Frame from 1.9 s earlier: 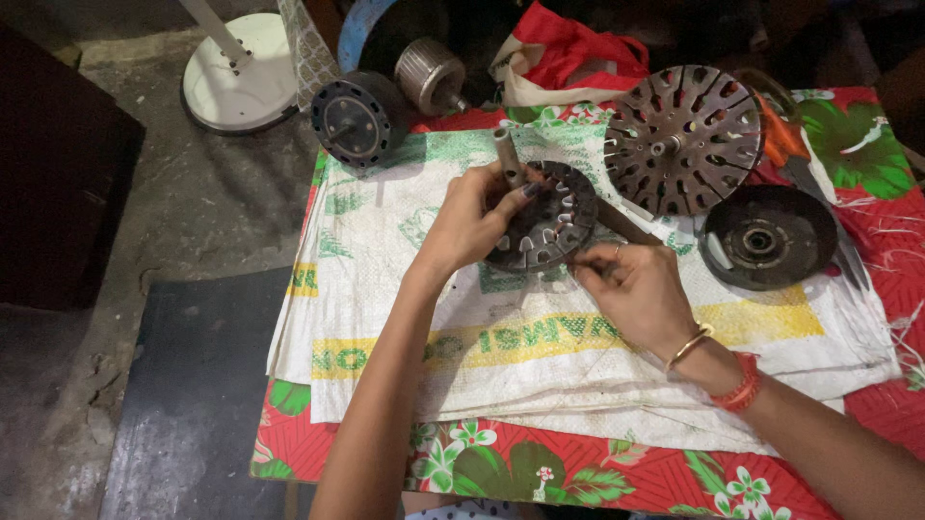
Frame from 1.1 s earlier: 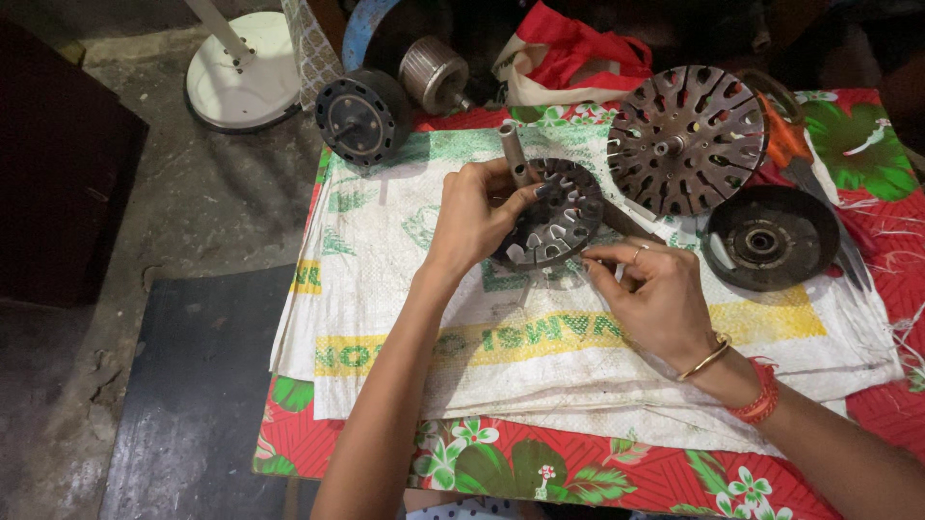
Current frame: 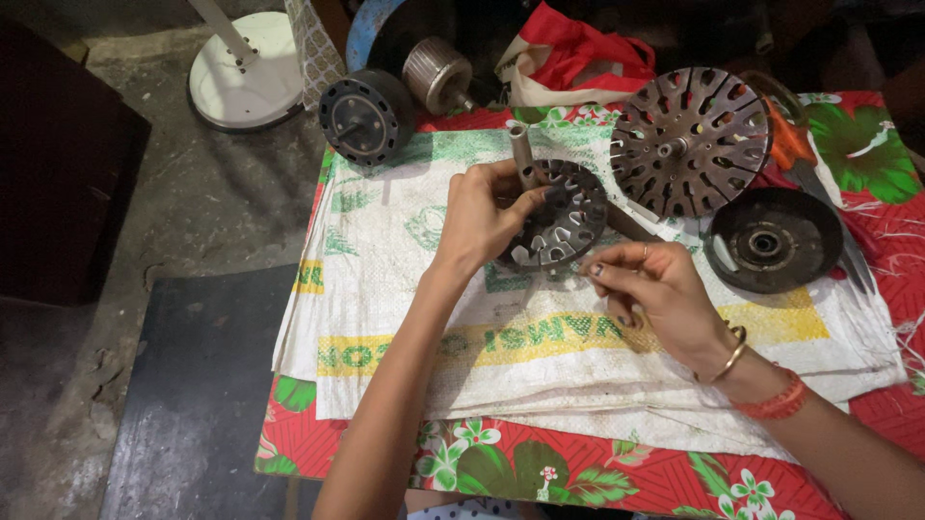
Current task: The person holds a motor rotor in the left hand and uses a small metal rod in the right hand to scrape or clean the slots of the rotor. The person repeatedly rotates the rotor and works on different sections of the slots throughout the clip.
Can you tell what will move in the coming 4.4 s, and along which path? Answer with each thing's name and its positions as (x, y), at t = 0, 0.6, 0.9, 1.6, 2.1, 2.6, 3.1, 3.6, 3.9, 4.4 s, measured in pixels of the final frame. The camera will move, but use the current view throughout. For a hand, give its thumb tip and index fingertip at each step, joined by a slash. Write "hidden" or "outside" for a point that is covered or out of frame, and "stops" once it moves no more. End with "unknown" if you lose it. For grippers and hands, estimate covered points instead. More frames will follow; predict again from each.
left hand: (541, 194)/(542, 180) (536, 193)/(540, 182) (535, 194)/(538, 183) (568, 245)/(538, 171) (558, 226)/(531, 154) (559, 218)/(535, 173) (555, 219)/(536, 176) (566, 237)/(538, 178) (562, 233)/(535, 179) (559, 231)/(536, 182)
right hand: (599, 274)/(587, 272) (723, 206)/(621, 243) (718, 234)/(619, 234) (619, 291)/(575, 219) (625, 279)/(585, 233) (634, 233)/(628, 223) (617, 249)/(615, 238) (582, 285)/(575, 274) (588, 281)/(579, 264) (583, 277)/(579, 264)

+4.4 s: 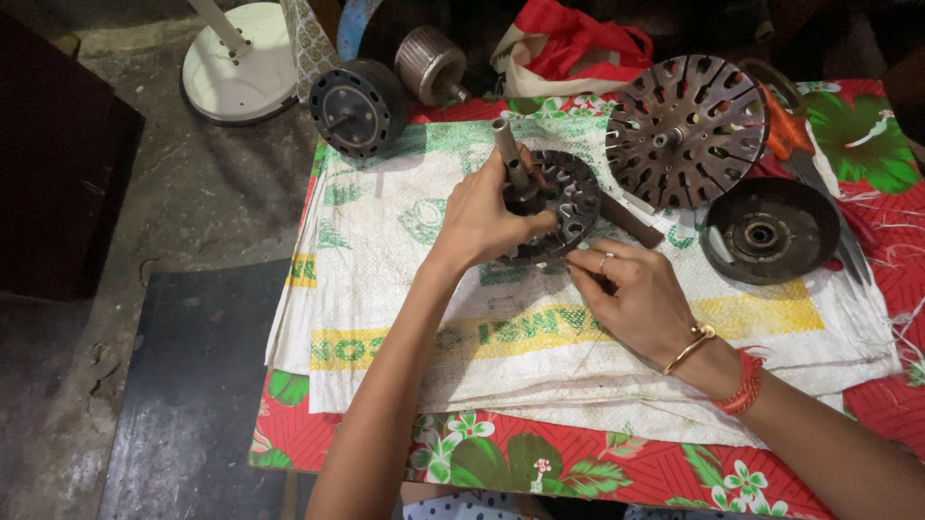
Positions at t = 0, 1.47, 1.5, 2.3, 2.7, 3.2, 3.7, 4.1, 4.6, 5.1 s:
right hand: (575, 270)/(571, 257) (616, 222)/(609, 211) (617, 223)/(610, 209) (581, 267)/(575, 252) (572, 281)/(557, 267) (582, 281)/(562, 271) (586, 281)/(566, 269) (600, 265)/(567, 272) (621, 254)/(561, 263) (613, 236)/(568, 196)

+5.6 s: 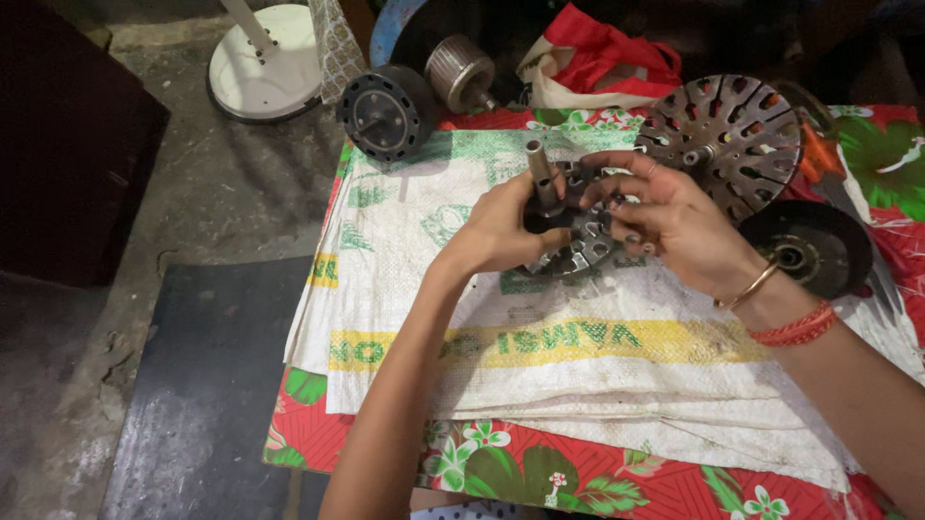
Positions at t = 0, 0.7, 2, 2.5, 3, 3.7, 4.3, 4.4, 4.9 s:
right hand: (616, 209)/(590, 170) (643, 236)/(635, 213) (608, 295)/(579, 283) (611, 296)/(592, 288) (610, 303)/(590, 289) (607, 280)/(581, 236) (627, 246)/(609, 220) (623, 245)/(616, 221) (621, 224)/(627, 210)

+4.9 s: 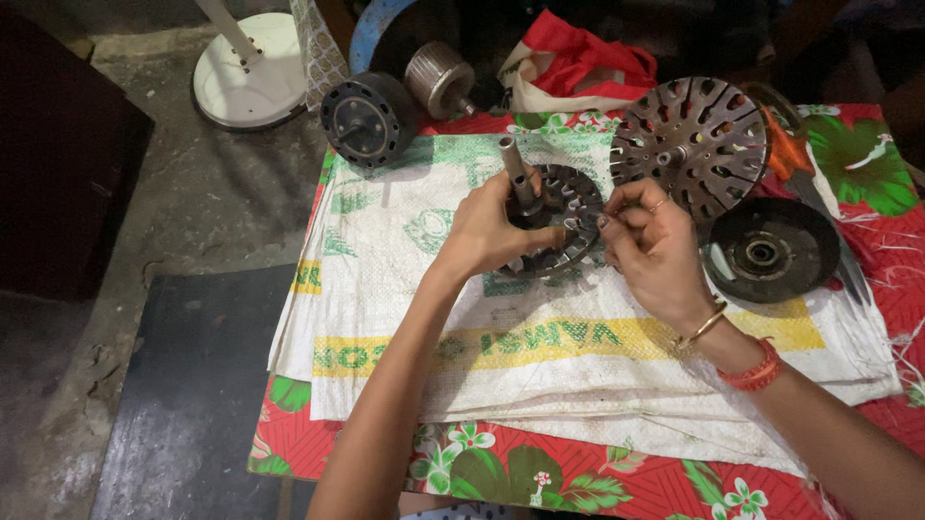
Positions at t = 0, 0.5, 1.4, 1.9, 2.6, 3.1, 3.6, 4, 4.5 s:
right hand: (603, 223)/(609, 210) (603, 239)/(607, 225) (602, 250)/(605, 252) (576, 282)/(577, 274) (588, 276)/(578, 265) (592, 273)/(584, 264) (589, 282)/(582, 272) (587, 290)/(579, 279) (579, 296)/(572, 281)

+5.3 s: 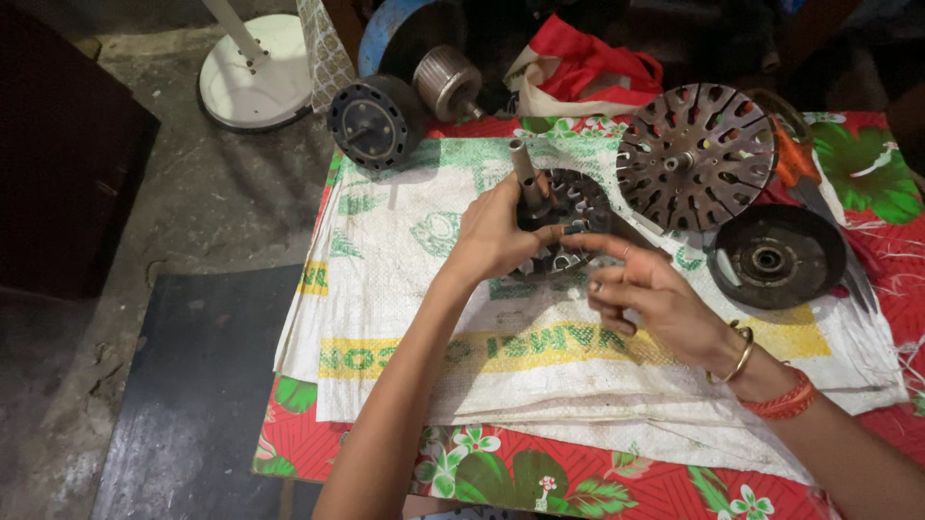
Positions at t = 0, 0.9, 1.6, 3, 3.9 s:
left hand: (560, 234)/(535, 191) (571, 249)/(535, 203) (579, 241)/(540, 198) (562, 204)/(542, 198) (564, 212)/(539, 199)
right hand: (600, 288)/(570, 246) (614, 263)/(579, 233) (599, 268)/(586, 233) (640, 279)/(627, 286) (636, 244)/(592, 194)

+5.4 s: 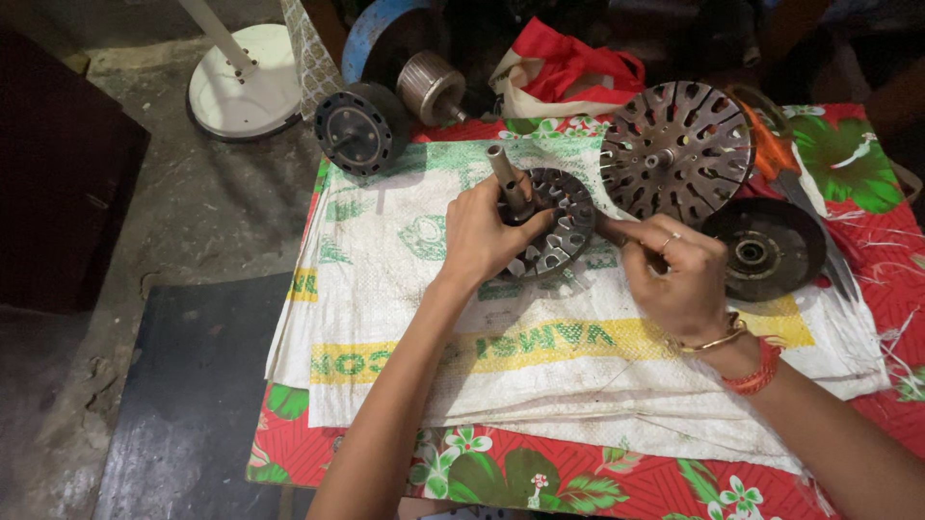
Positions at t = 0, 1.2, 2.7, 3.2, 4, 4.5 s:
left hand: (551, 218)/(519, 203) (554, 238)/(523, 201) (547, 267)/(531, 195) (549, 249)/(526, 203) (542, 232)/(522, 199) (542, 230)/(521, 198)
right hand: (635, 237)/(614, 219) (590, 298)/(560, 287) (620, 267)/(573, 254) (608, 268)/(563, 236) (601, 251)/(596, 235) (575, 283)/(569, 271)

